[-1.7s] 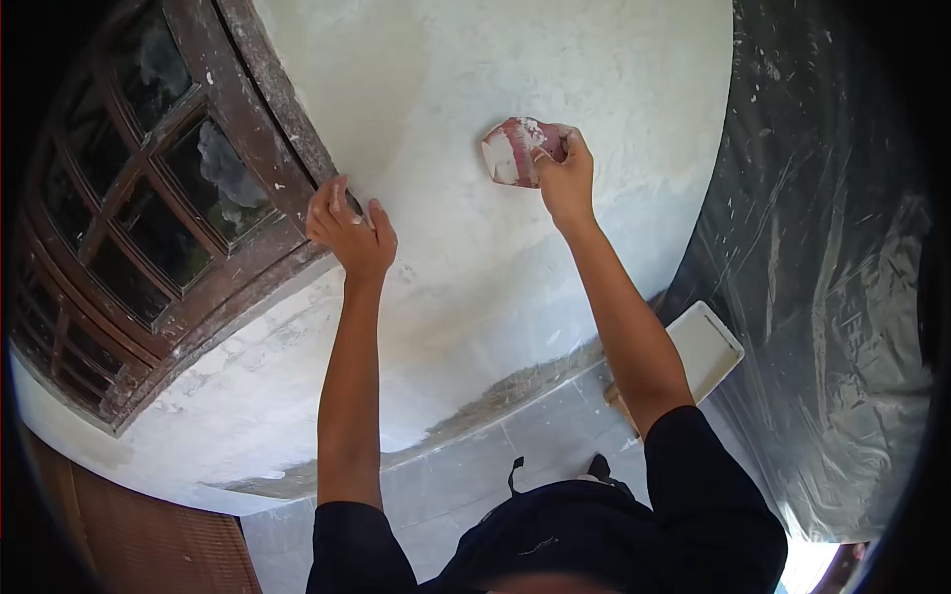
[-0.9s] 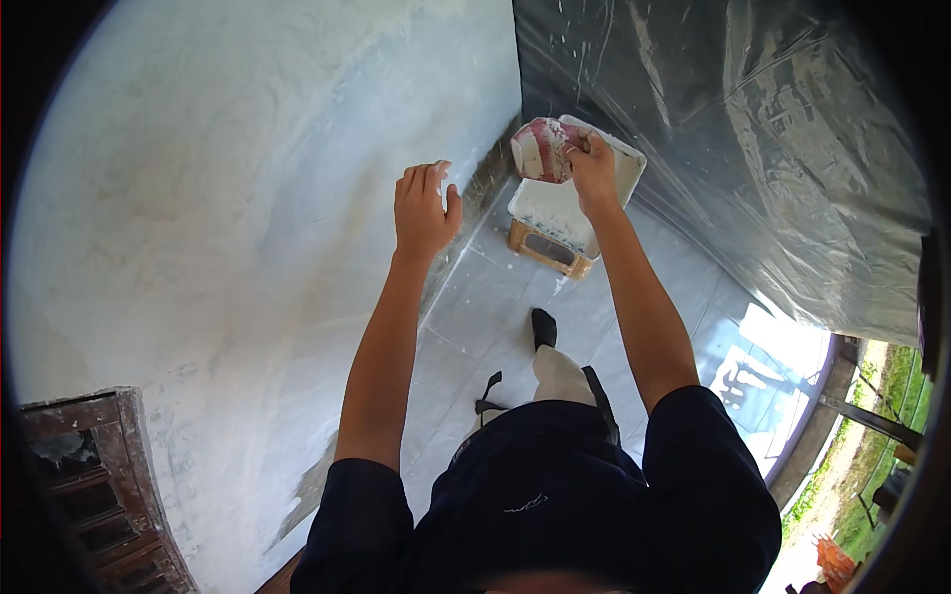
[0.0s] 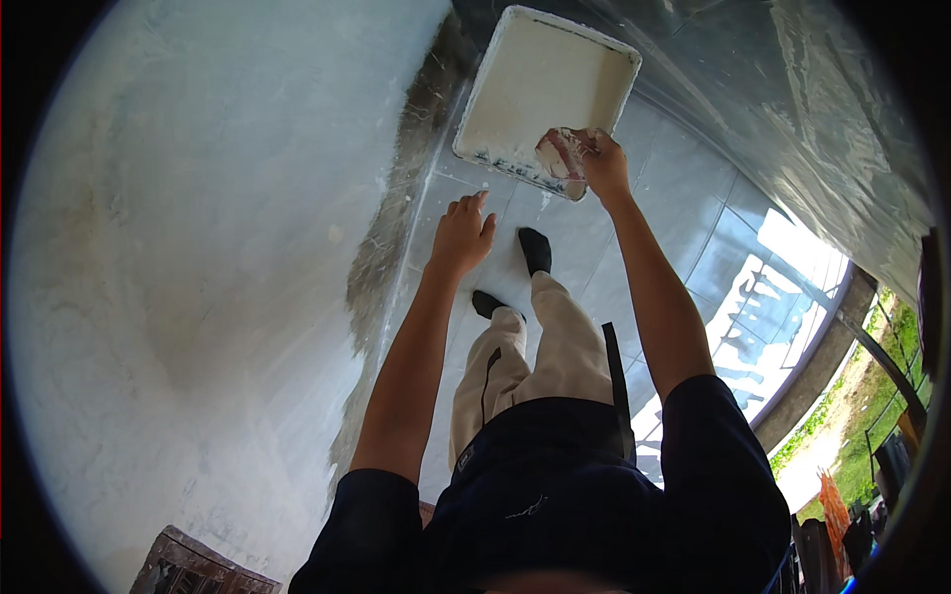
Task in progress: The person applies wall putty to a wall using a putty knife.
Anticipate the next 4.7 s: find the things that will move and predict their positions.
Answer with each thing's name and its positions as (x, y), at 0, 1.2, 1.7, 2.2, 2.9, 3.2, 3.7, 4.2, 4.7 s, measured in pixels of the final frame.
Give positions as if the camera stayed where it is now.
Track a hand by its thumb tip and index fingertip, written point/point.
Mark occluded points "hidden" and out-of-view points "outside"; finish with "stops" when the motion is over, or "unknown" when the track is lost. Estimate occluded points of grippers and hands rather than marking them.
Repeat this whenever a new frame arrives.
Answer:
red putty scraper: (565, 153) (495, 130) (492, 134) (495, 143) (495, 147) (481, 141) (389, 138) (271, 197) (149, 337)
left hand: (489, 216)/(482, 193) (474, 161)/(471, 162) (466, 158)/(472, 159) (464, 158)/(471, 156) (440, 168)/(461, 166) (418, 175)/(443, 171) (318, 194)/(352, 168) (235, 273)/(267, 230) (159, 390)/(166, 338)
right hand: (585, 147)/(581, 133) (499, 119)/(494, 107) (484, 126)/(489, 112) (491, 137)/(493, 122) (505, 133)/(500, 121) (495, 130)/(485, 117) (409, 122)/(398, 113) (288, 193)/(267, 172) (162, 337)/(138, 319)

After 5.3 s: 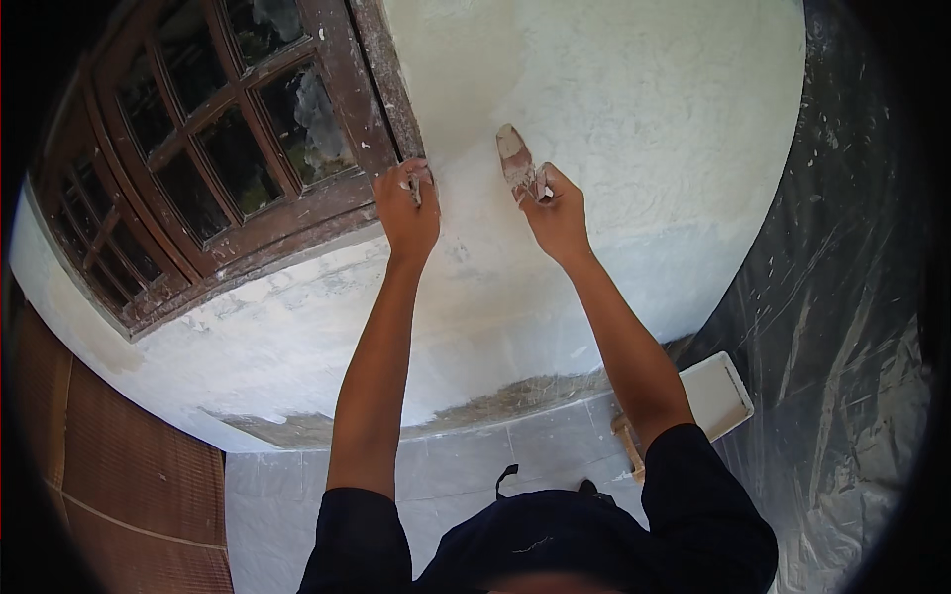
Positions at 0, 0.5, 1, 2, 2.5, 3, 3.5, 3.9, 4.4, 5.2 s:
red putty scraper: (519, 165) (507, 159) (508, 158) (516, 120) (491, 116) (507, 99) (528, 94) (506, 103) (532, 86) (492, 122)
left hand: (426, 176)/(420, 164) (445, 177)/(412, 135) (447, 182)/(415, 140) (455, 185)/(417, 139) (451, 186)/(414, 141) stops
right hand: (521, 196)/(522, 184) (514, 199)/(511, 194) (510, 187)/(508, 188) (544, 121)/(530, 98) (524, 107)/(502, 81) (538, 102)/(524, 71) (553, 100)/(549, 67) (536, 107)/(527, 76) (546, 102)/(540, 70) (527, 120)/(508, 93)

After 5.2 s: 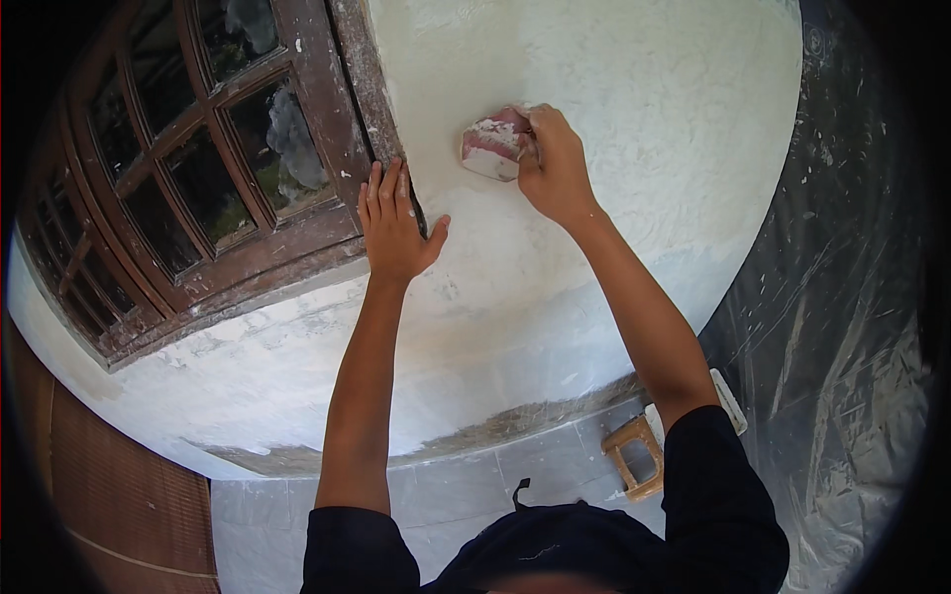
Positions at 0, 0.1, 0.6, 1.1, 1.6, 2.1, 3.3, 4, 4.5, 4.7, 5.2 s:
red putty scraper: (496, 144) (493, 144) (520, 127) (551, 105) (506, 142) (511, 136) (542, 115) (506, 130) (559, 105) (541, 112) (551, 143)
right hand: (534, 143)/(516, 113) (528, 150)/(510, 117) (552, 134)/(542, 102) (571, 118)/(571, 82) (547, 135)/(536, 106) (545, 144)/(533, 111) (566, 126)/(566, 96) (539, 134)/(533, 105) (579, 113)/(585, 86) (569, 118)/(570, 93) (576, 168)/(583, 157)

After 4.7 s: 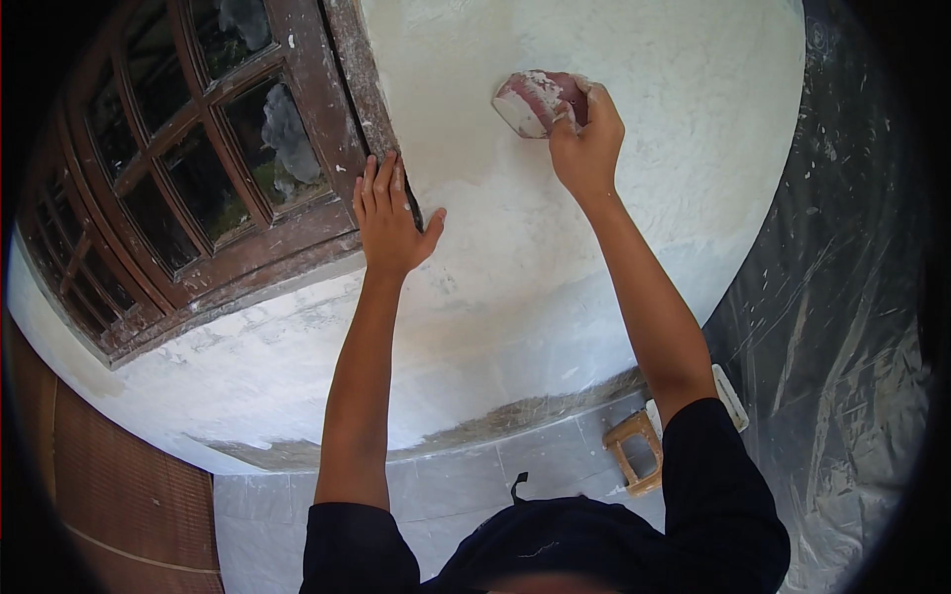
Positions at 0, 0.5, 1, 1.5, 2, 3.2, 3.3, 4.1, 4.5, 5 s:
red putty scraper: (536, 104) (547, 135) (535, 126) (532, 123) (591, 147) (712, 383) (713, 388) (667, 445) (671, 458) (674, 457)
left hand: (439, 207)/(398, 163) (438, 210)/(396, 162) (439, 209)/(398, 164) (437, 209)/(398, 163) (437, 209)/(397, 164) (643, 396)/(656, 383) (644, 401)/(656, 387) (637, 445)/(637, 436) (656, 435)/(646, 441) (662, 421)/(660, 436)
right hand: (565, 109)/(566, 85) (573, 160)/(579, 149) (554, 152)/(544, 146) (553, 149)/(542, 140) (618, 176)/(613, 159) (704, 394)/(703, 386) (704, 400)/(703, 395) (660, 458)/(664, 455) (656, 461)/(656, 462) (657, 460)/(658, 460)

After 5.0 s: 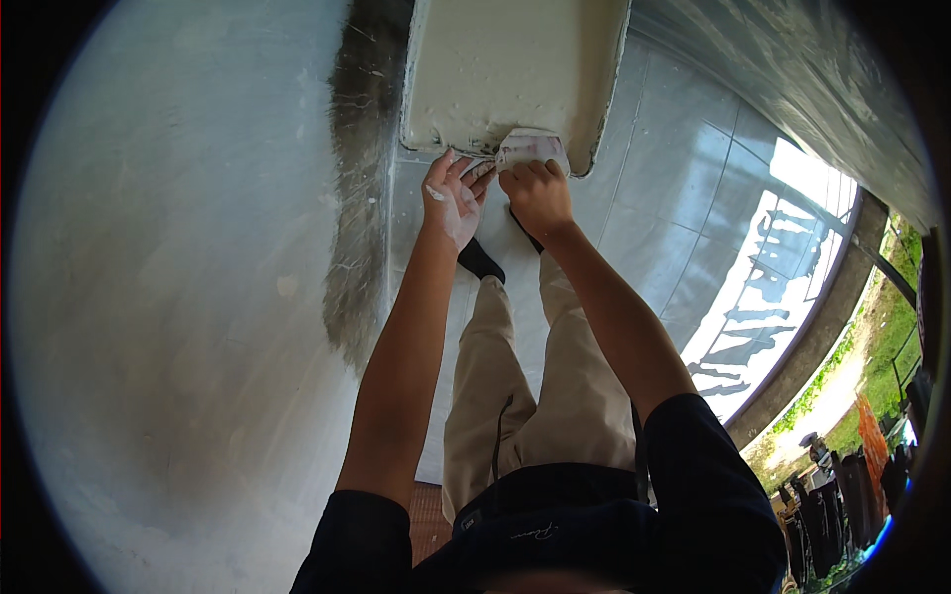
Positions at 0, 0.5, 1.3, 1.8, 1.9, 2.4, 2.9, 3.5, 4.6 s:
red putty scraper: (532, 154) (541, 152) (543, 159) (547, 207) (553, 194) (547, 153) (543, 182) (581, 156) (574, 116)
left hand: (446, 149)/(475, 154) (470, 149)/(494, 154) (456, 137)/(498, 151) (459, 135)/(502, 147) (462, 137)/(500, 148) (467, 134)/(501, 142) (461, 124)/(503, 140) (478, 127)/(514, 138) (478, 135)/(521, 138)
right hand: (511, 188)/(512, 188) (520, 187)/(519, 186) (519, 194)/(518, 196) (541, 234)/(542, 234) (555, 219)/(554, 218) (548, 173)/(539, 166) (545, 203)/(535, 199) (603, 158)/(610, 140) (579, 106)/(568, 81)

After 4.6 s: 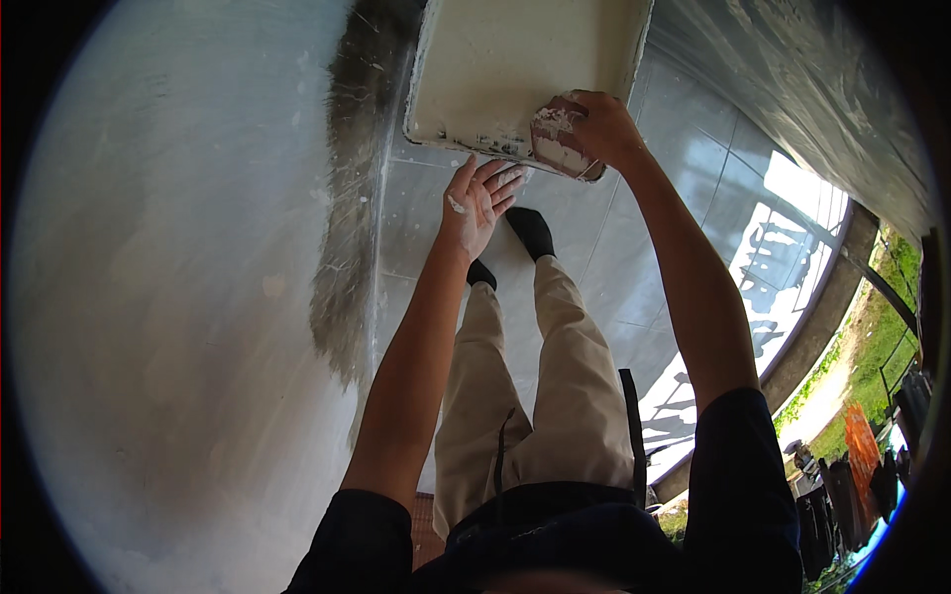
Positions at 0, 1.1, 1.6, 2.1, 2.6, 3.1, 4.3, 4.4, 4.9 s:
red putty scraper: (563, 138) (587, 134) (579, 154) (494, 125) (326, 116) (98, 335) hidden hidden hidden
left hand: (468, 155)/(509, 159) (465, 163)/(505, 162) (465, 163)/(505, 162) (403, 188)/(446, 175) (243, 244)/(293, 189) (133, 421)/(139, 342) unknown
right hand: (568, 128)/(558, 104) (608, 122)/(605, 97) (586, 151)/(604, 137) (519, 119)/(526, 102) (367, 103)/(365, 79) (105, 327)/(84, 281) unknown

